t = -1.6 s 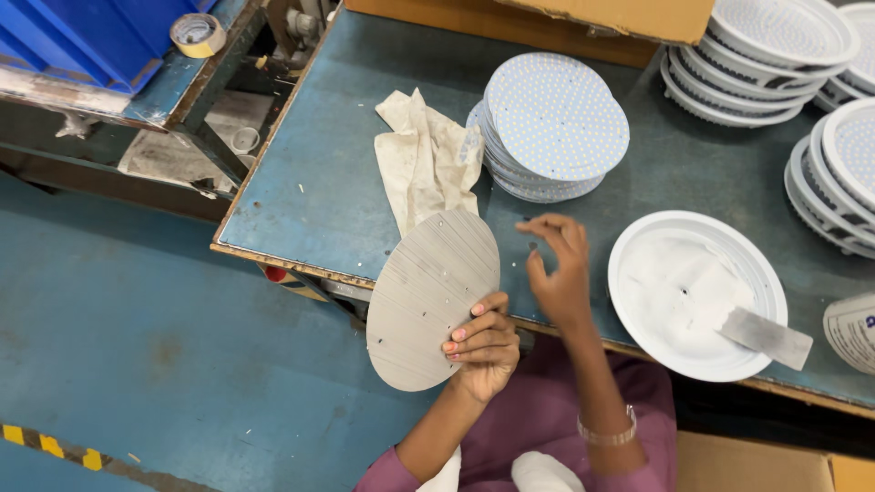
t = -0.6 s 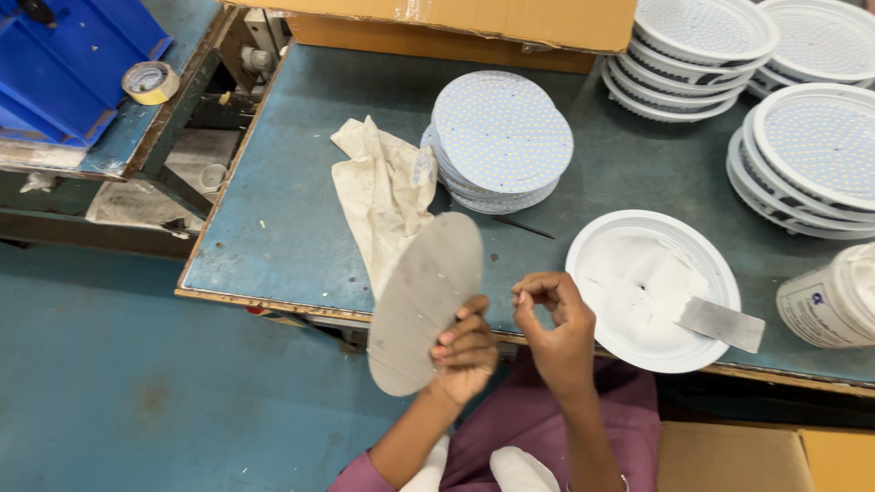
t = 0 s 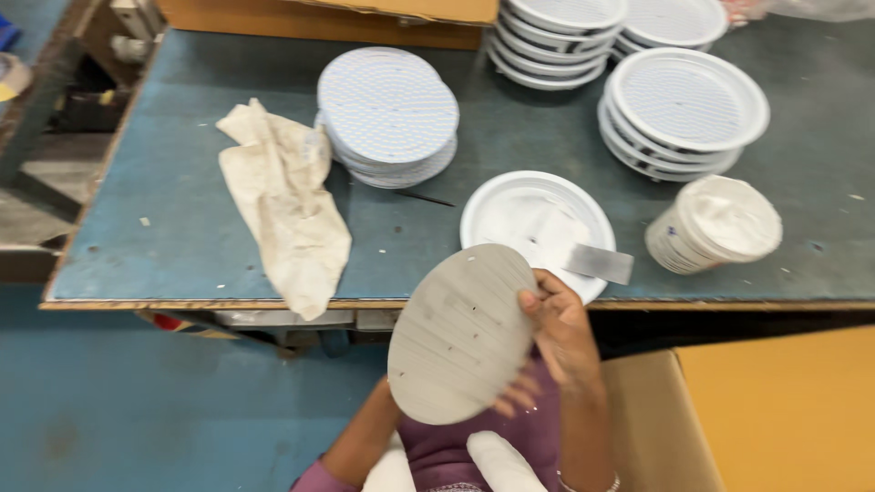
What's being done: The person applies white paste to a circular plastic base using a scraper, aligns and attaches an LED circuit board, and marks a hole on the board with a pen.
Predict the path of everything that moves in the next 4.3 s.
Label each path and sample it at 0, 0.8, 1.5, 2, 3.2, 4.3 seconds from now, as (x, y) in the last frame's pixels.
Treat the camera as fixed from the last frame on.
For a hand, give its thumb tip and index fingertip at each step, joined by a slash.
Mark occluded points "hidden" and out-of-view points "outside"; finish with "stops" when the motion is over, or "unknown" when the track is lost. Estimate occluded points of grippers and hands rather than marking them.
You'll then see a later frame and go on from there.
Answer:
round LED circuit board with metal back: (462, 333) (562, 352) (454, 313) (444, 293) (620, 272) (616, 274)
flat metal scraper: (599, 264) (599, 264) (604, 262) (664, 195) (794, 165) (628, 263)
left hand: (441, 313)/(486, 331) (492, 304)/(570, 316) (373, 313)/(435, 280) (368, 292)/(420, 261) (558, 228)/(619, 226) (568, 243)/(619, 245)
right hand: (522, 294)/(512, 280) (601, 301)/(592, 285) (620, 255)/(640, 269) (678, 197)/(692, 185) (804, 163)/(794, 152) (653, 289)/(641, 259)

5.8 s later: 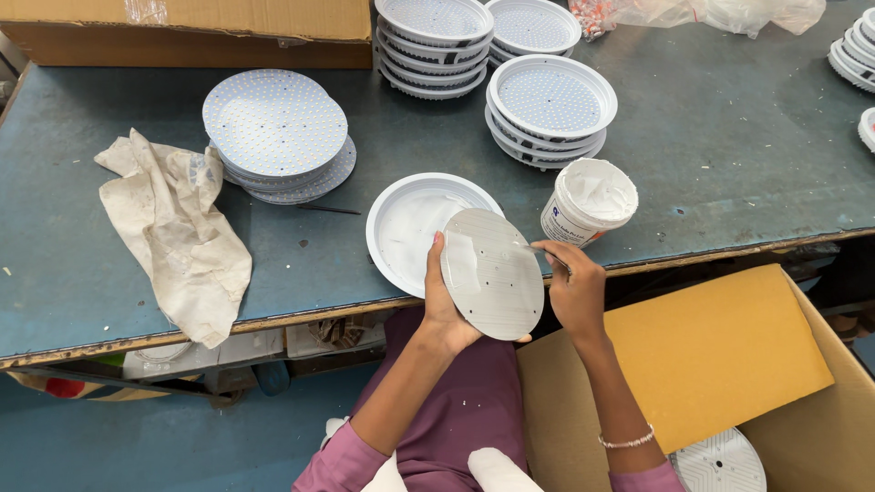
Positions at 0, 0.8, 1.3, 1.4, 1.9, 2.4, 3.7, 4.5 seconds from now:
round LED circuit board with metal back: (492, 273) (470, 263) (499, 268) (498, 267) (485, 263) (452, 229) (427, 224) (430, 249)
flat metal scraper: (539, 251) (548, 275) (536, 229) (534, 228) (514, 273) (496, 256) (459, 273) (479, 277)
left hand: (432, 236)/(497, 235) (413, 239)/(477, 234) (482, 272)/(502, 262) (487, 272)/(497, 251) (462, 268)/(496, 260) (423, 254)/(459, 232) (406, 256)/(438, 234) (363, 241)/(415, 213)
right hand: (551, 256)/(538, 241) (542, 276)/(535, 260) (527, 226)/(532, 229) (526, 226)/(529, 231) (512, 272)/(518, 261) (492, 257)/(496, 255) (455, 275)/(455, 261) (498, 284)/(468, 258)

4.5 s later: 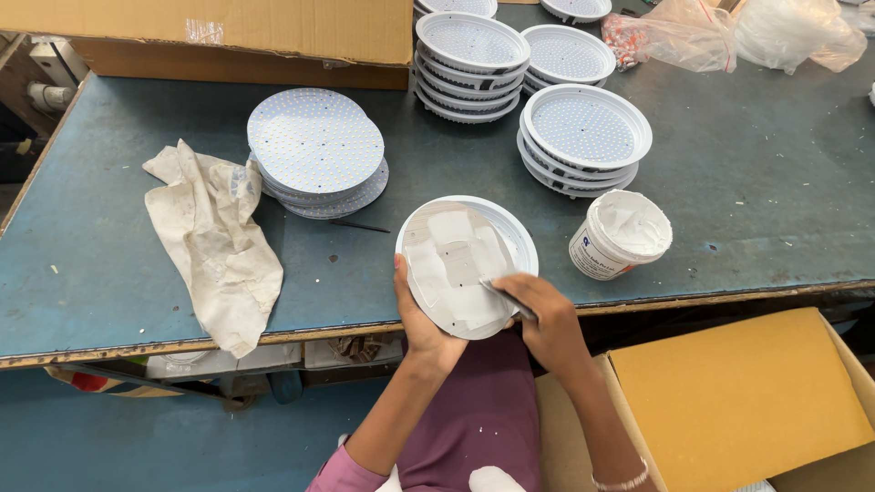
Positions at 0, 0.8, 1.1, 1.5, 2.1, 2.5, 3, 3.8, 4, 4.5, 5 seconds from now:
round LED circuit board with metal back: (459, 269) (475, 272) (474, 274) (478, 271) (485, 281) (481, 283) (472, 275) (462, 276) (468, 276) (473, 282) (474, 282)
flat metal scraper: (507, 299) (471, 304) (516, 283) (498, 315) (477, 304) (536, 323) (522, 277) (483, 317) (509, 291) (504, 298) (463, 254)
left hand: (395, 259)/(445, 232) (421, 264)/(469, 247) (419, 262)/(474, 245) (425, 260)/(473, 244) (427, 260)/(484, 252) (417, 252)/(483, 245) (407, 256)/(462, 239) (404, 257)/(454, 236) (412, 259)/(465, 240) (417, 262)/(470, 245) (421, 265)/(470, 251)
right hand: (525, 307)/(497, 280) (492, 317)/(468, 287) (515, 290)/(502, 269) (500, 318)/(484, 294) (498, 314)/(468, 287) (538, 323)/(514, 304) (529, 285)/(516, 264) (500, 328)/(481, 301) (511, 296)/(494, 275) (511, 304)/(492, 278) (469, 274)/(466, 239)

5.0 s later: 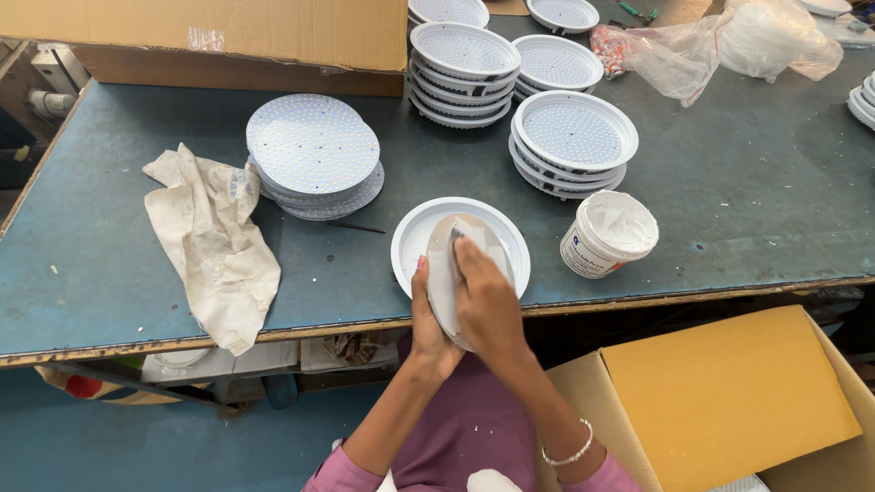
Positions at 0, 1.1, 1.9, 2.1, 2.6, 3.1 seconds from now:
round LED circuit board with metal back: (469, 280) (463, 253) (457, 244) (469, 189) (574, 102) (581, 119)
flat metal scraper: (458, 253) (549, 237) stops
round white plastic lamp base: (461, 260) (461, 260) (460, 243) (473, 189) (574, 104) (582, 120)
left hand: (417, 263)/(465, 251) (495, 312)/(485, 259) (427, 289)/(416, 275) (436, 229)/(423, 209) (562, 141)/(541, 128) (563, 164)/(551, 136)
right hand: (464, 272)/(461, 239) (553, 246)/(551, 229) stops

